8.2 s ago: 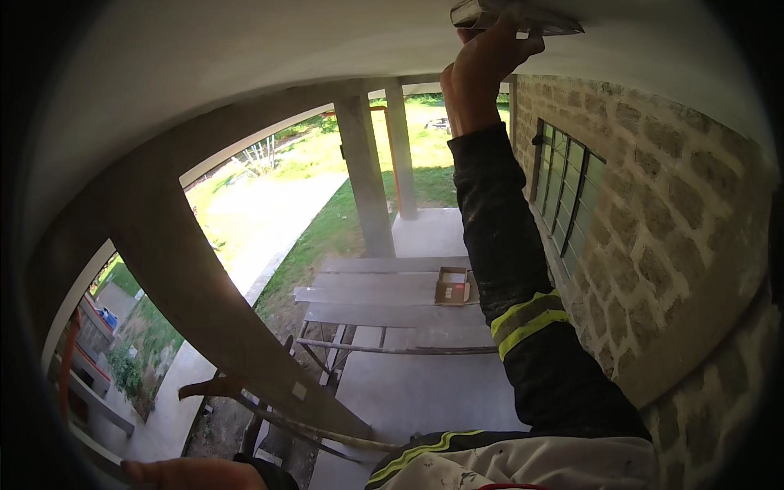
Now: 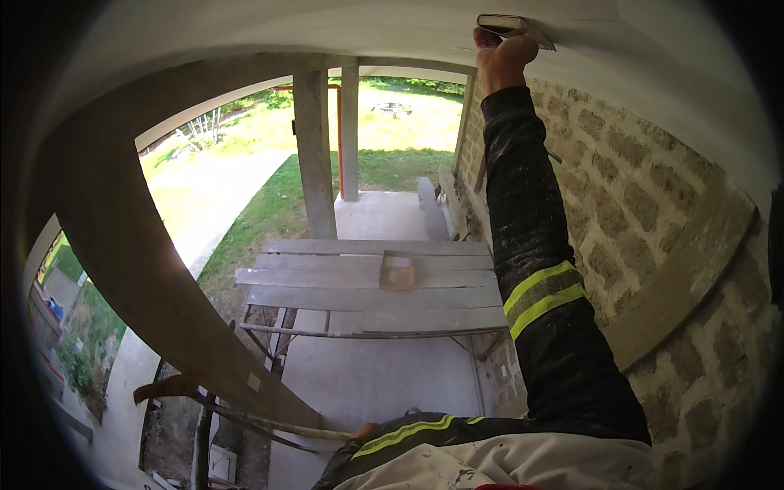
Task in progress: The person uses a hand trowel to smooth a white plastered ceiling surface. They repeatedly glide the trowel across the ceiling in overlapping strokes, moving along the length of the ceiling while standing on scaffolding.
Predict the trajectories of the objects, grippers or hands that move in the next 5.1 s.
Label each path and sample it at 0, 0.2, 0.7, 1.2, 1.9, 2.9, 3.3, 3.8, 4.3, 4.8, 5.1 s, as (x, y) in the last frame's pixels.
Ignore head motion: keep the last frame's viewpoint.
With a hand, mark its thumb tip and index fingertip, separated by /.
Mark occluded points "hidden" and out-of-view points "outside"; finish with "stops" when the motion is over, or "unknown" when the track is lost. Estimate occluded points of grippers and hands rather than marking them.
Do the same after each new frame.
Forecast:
flat gray hand trowel: (514, 31) (551, 30) (506, 65) (521, 119) (539, 36) (553, 37) (517, 18) (541, 33) (568, 37) (542, 33) (536, 32)
left hand: (385, 429)/(382, 430) (385, 429)/(384, 429) (397, 255)/(416, 245) (495, 109)/(517, 113) (515, 23)/(518, 21) (537, 24)/(529, 22) (519, 22)/(499, 16) (522, 21)/(518, 24) (558, 33)/(548, 28) (527, 24)/(526, 20) (516, 24)/(523, 20)
right hand: (542, 32)/(529, 27) (558, 35)/(547, 25) (533, 75)/(506, 51) (557, 128)/(526, 117) (503, 343)/(497, 342) (503, 356)/(499, 349) stops

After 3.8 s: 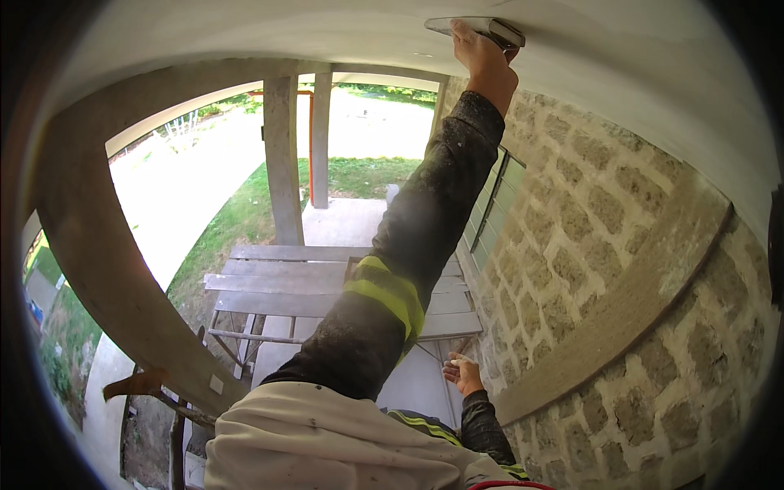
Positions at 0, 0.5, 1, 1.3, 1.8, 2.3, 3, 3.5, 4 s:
flat gray hand trowel: (478, 31) (503, 31) (478, 30) (473, 30) (454, 27) (474, 24) (478, 19) (468, 31) (463, 21)
left hand: (454, 19)/(457, 24) (488, 26)/(485, 25) (458, 22)/(464, 19) (448, 23)/(462, 20) (434, 22)/(444, 16) (454, 23)/(454, 22) (477, 24)/(458, 28) (446, 22)/(451, 21) (445, 22)/(448, 18)

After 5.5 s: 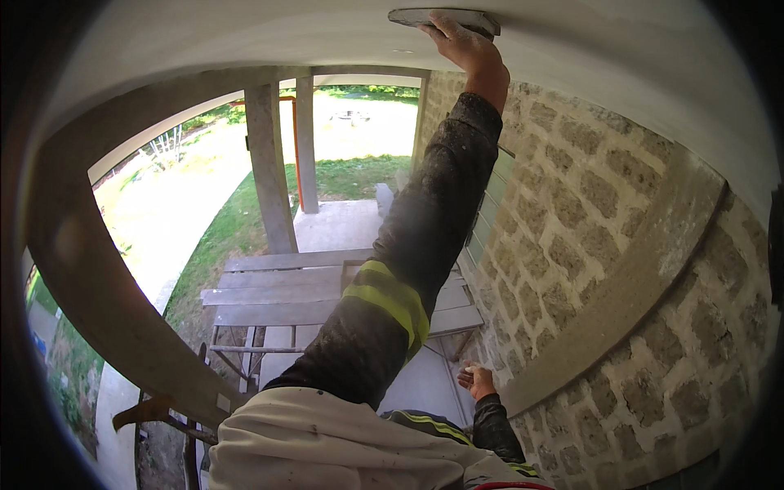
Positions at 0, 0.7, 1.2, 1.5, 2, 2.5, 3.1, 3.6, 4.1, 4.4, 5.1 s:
flat gray hand trowel: (446, 21) (455, 21) (472, 11) (488, 18) (490, 30) (442, 21) (460, 24) (453, 18) (485, 19) (502, 26) (434, 14)
left hand: (432, 18)/(432, 14) (430, 13)/(443, 10) (467, 5)/(489, 5) (485, 15)/(494, 17) (477, 23)/(467, 25) (423, 19)/(421, 15) (437, 9)/(463, 3) (448, 10)/(471, 9) (483, 14)/(498, 9) (499, 13)/(511, 11) (430, 21)/(420, 17)

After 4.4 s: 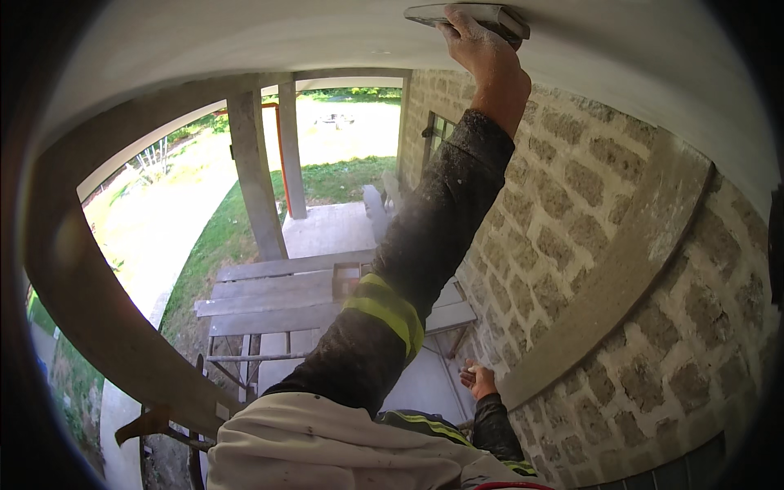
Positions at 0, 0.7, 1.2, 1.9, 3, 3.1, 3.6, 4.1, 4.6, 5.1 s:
flat gray hand trowel: (469, 20) (403, 13) (413, 14) (460, 17) (480, 33) (469, 29) (382, 11) (439, 23) (445, 8) (467, 22)
left hand: (465, 7)/(478, 4) (398, 20)/(390, 17) (411, 9)/(405, 17) (459, 22)/(437, 24) (457, 26)/(467, 30) (450, 25)/(456, 25) (381, 17)/(358, 23) (410, 16)/(413, 19) (443, 10)/(420, 11) (446, 15)/(435, 20)

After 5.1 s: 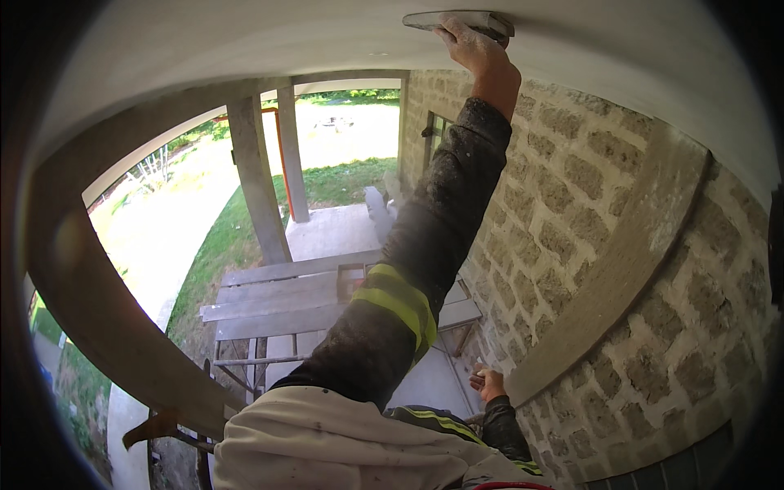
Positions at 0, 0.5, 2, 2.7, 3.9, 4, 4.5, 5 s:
flat gray hand trowel: (461, 23) (404, 19) (396, 15) (418, 14) (409, 20) (432, 29) (465, 76) (447, 295)
left hand: (441, 18)/(431, 22) (395, 16)/(384, 20) (391, 20)/(386, 12) (418, 15)/(414, 13) (398, 20)/(395, 16) (400, 21)/(404, 20) (449, 70)/(469, 76) (445, 298)/(437, 279)
right hand: (480, 374)/(478, 365) (481, 374)/(477, 366) (486, 383)/(484, 375) (486, 381)/(484, 373) (487, 388)/(485, 379) (487, 387)/(486, 378) (488, 346)/(484, 336) (457, 296)/(444, 294)

